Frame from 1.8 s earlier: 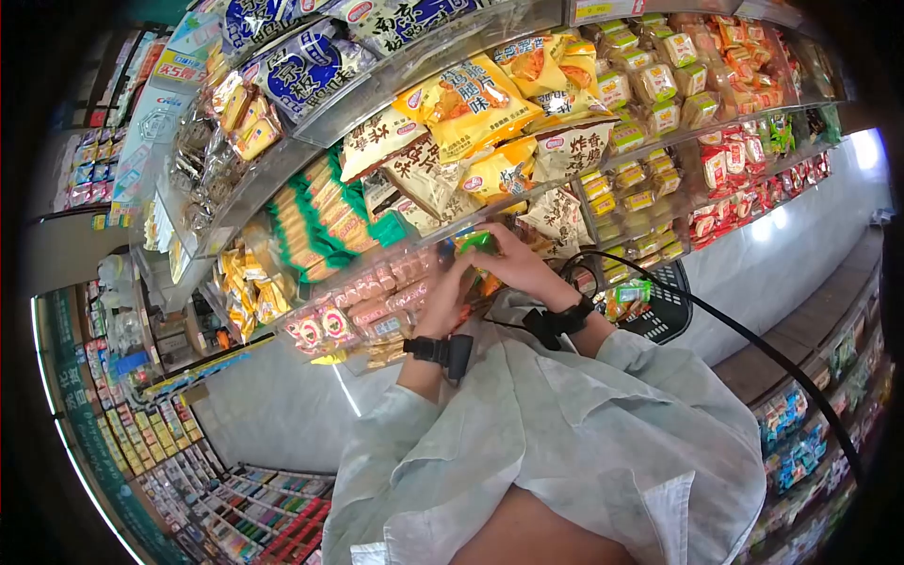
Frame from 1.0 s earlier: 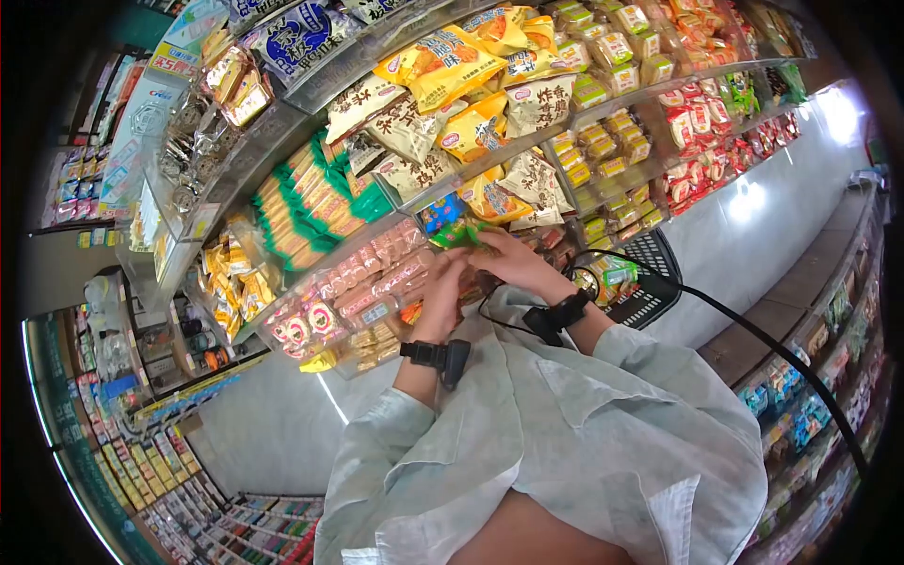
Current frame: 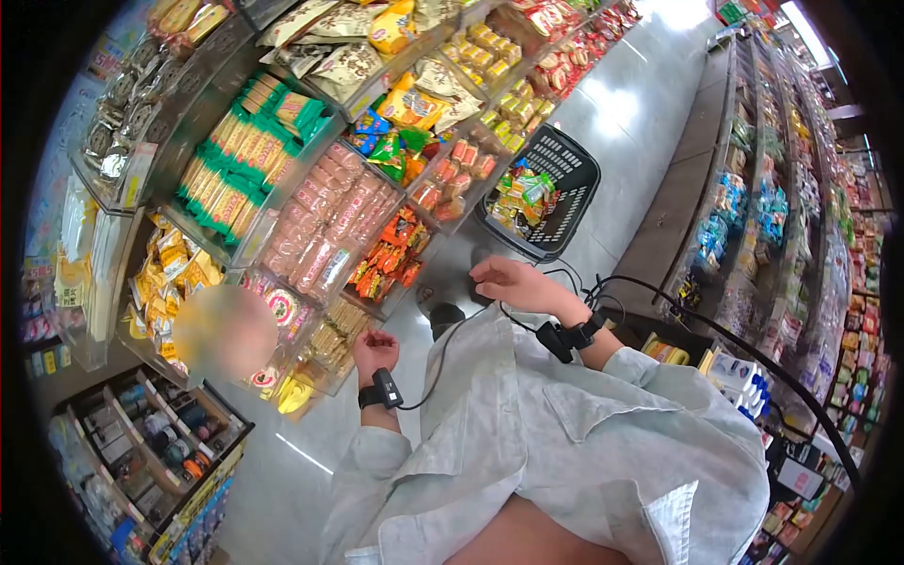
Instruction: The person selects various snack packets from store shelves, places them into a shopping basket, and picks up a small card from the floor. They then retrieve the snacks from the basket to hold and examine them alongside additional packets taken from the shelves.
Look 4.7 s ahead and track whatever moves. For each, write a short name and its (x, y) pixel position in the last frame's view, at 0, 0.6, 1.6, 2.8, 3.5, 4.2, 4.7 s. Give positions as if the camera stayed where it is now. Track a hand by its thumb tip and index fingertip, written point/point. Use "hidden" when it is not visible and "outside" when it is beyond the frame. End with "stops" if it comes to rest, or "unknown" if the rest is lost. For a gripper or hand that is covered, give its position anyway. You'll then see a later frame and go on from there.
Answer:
bunch of flat green snack packets: (531, 188) (531, 188) (531, 188) (539, 196) (575, 134) (661, 174) (661, 223)
left hand: (368, 328)/(368, 333) (475, 302)/(479, 307) (527, 212)/(529, 214) (536, 236)/(530, 237) (561, 189)/(554, 191) (663, 187)/(658, 178) (672, 237)/(664, 241)
right hand: (481, 288)/(474, 276) (612, 303)/(601, 288) (585, 193)/(586, 194) (532, 202)/(533, 201) (582, 132)/(576, 135) (684, 182)/(664, 173) (680, 225)/(663, 225)

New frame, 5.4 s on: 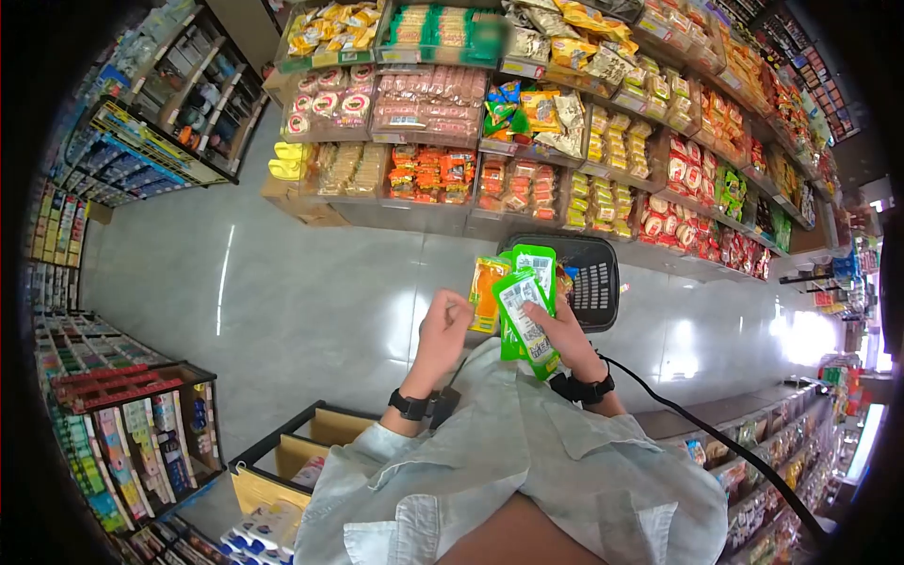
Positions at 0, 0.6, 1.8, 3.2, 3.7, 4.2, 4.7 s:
bunch of flat green snack packets: (527, 308) (504, 326) (633, 366) (720, 343) (758, 366) (772, 373) (787, 302)
flat orange snack packet: (487, 294) (460, 294) hidden (718, 365) (755, 378) (769, 366) (785, 293)
left hand: (468, 309)/(465, 305) (437, 305)/(448, 300) (634, 397)/(638, 372) (723, 365)/(724, 353) (760, 384)/(760, 371) (771, 381)/(770, 371) (788, 311)/(787, 299)
right hand: (527, 304)/(522, 294) (505, 321)/(498, 323) (663, 392)/(660, 378) (734, 370)/(736, 367) (769, 386)/(771, 386) (779, 373)/(780, 375) (795, 300)/(797, 293)

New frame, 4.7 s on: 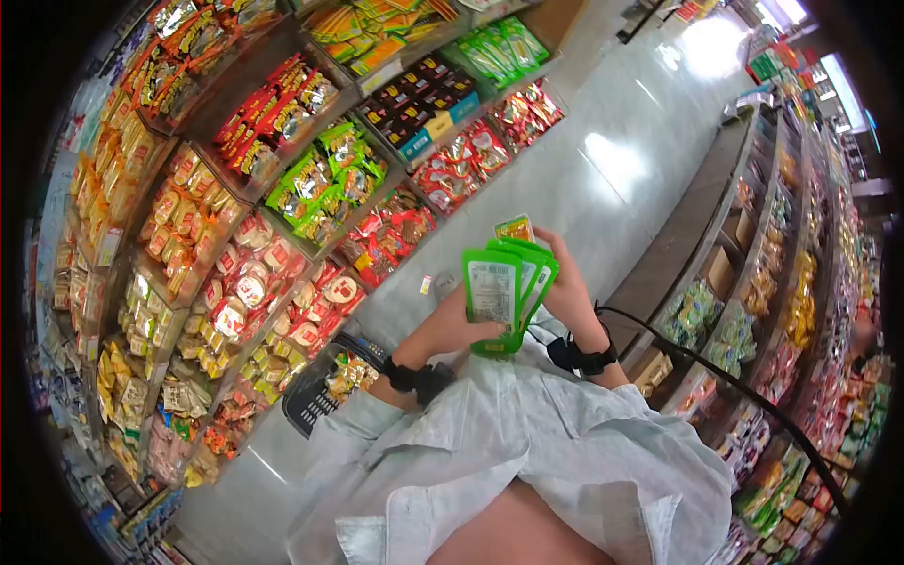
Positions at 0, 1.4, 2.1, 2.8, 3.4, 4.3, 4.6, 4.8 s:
bunch of flat green snack packets: (503, 292) (395, 146) (418, 235) (545, 177) (575, 129) (508, 82) (504, 81) (504, 70)
flat orange snack packet: (516, 234) (377, 39) stops
left hand: (502, 331)/(502, 281) (425, 124)/(400, 128) (443, 254)/(420, 231) (591, 184)/(571, 157) (611, 129)/(591, 113) (538, 75)/(515, 63) (537, 64)/(511, 64) (537, 49)/(510, 54)
right hand: (522, 270)/(527, 234) (446, 125)/(425, 108) (493, 202)/(493, 191) (620, 198)/(606, 184) (617, 127)/(616, 121) (555, 72)/(545, 69) (544, 62)/(536, 60) (545, 54)/(539, 50)

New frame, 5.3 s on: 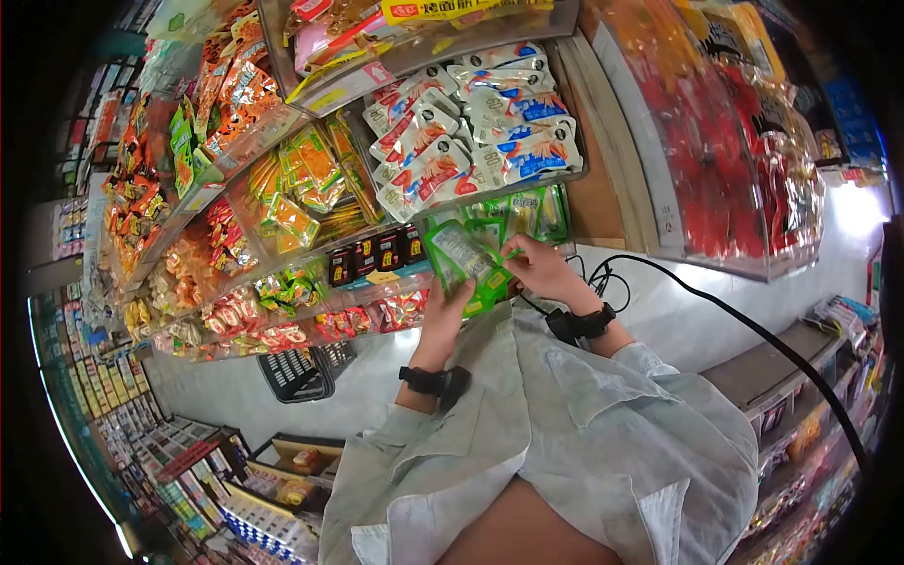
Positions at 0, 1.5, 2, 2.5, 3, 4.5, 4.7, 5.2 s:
bunch of flat green snack packets: (468, 263) (464, 234) stops
small white and yellow card: (402, 319) (402, 319) (402, 319) (402, 319) (402, 319) (404, 323) (382, 357) (296, 389)
left hand: (471, 280)/(461, 263) (442, 320)/(452, 307) (385, 369)/(393, 363) (387, 464)/(392, 458) (373, 444)/(382, 438) (396, 424)/(376, 424) (396, 422)/(378, 421) (315, 422)/(317, 412)
right hand: (505, 264)/(506, 258) (469, 332)/(472, 313) (444, 406)/(445, 388) (420, 456)/(417, 443) (370, 415)/(373, 410) (412, 329)/(415, 323) (391, 362)/(393, 360) (307, 389)/(315, 387)

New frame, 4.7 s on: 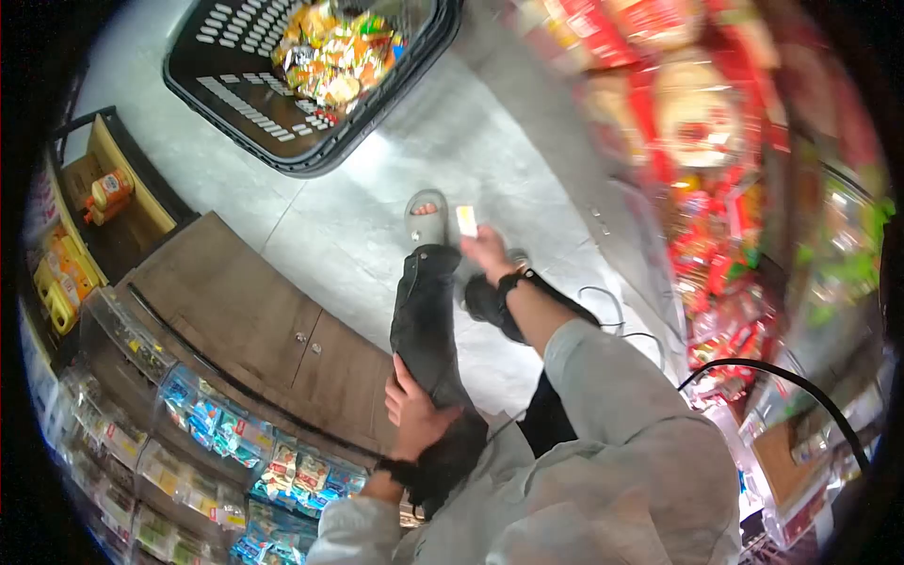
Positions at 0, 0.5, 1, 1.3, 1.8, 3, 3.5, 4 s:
small white and yellow card: (466, 220) (685, 382) (697, 311) (702, 282) (707, 200) hidden hidden hidden
left hand: (458, 409)/(391, 358) (433, 472)/(425, 394) (235, 438)/(249, 418) (242, 474)/(249, 458) (277, 538)/(281, 523) (187, 406)/(194, 406) (202, 408)/(213, 401) (217, 437)/(220, 437)
right hand: (462, 237)/(462, 235) (675, 427)/(645, 400) (685, 328)/(680, 315) (644, 280)/(646, 270) (705, 213)/(692, 208) (879, 278)/(863, 246) unknown

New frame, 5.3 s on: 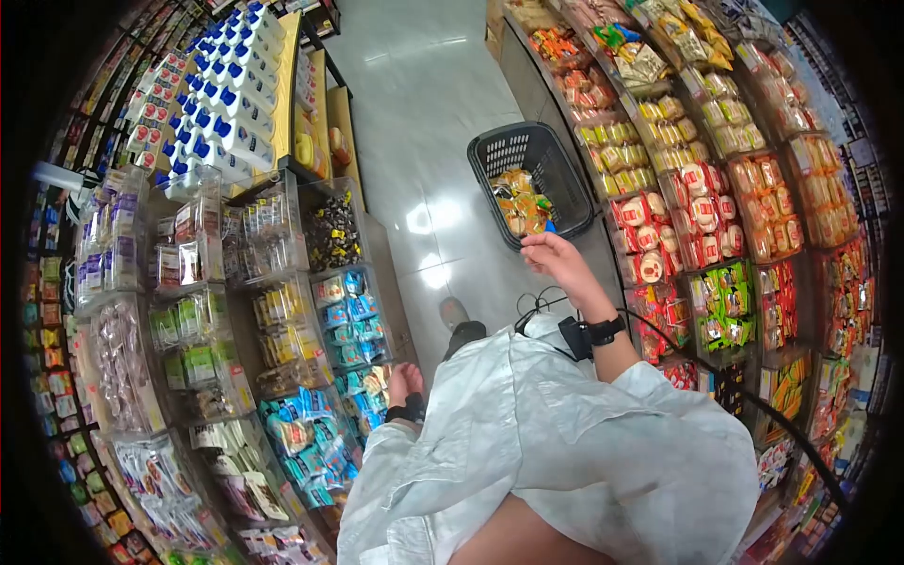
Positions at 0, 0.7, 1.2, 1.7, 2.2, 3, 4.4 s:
left hand: (401, 363)/(407, 363) (418, 266)/(415, 266) (383, 181)/(379, 176) (384, 105)/(384, 109) (394, 80)/(391, 85) (517, 69)/(514, 71) (479, 84)/(483, 81)
right hand: (530, 250)/(524, 244) (463, 142)/(458, 141) (470, 58)/(467, 59) (492, 28)/(494, 31) (504, 42)/(510, 44) (567, 173)/(563, 172) (527, 210)/(498, 226)

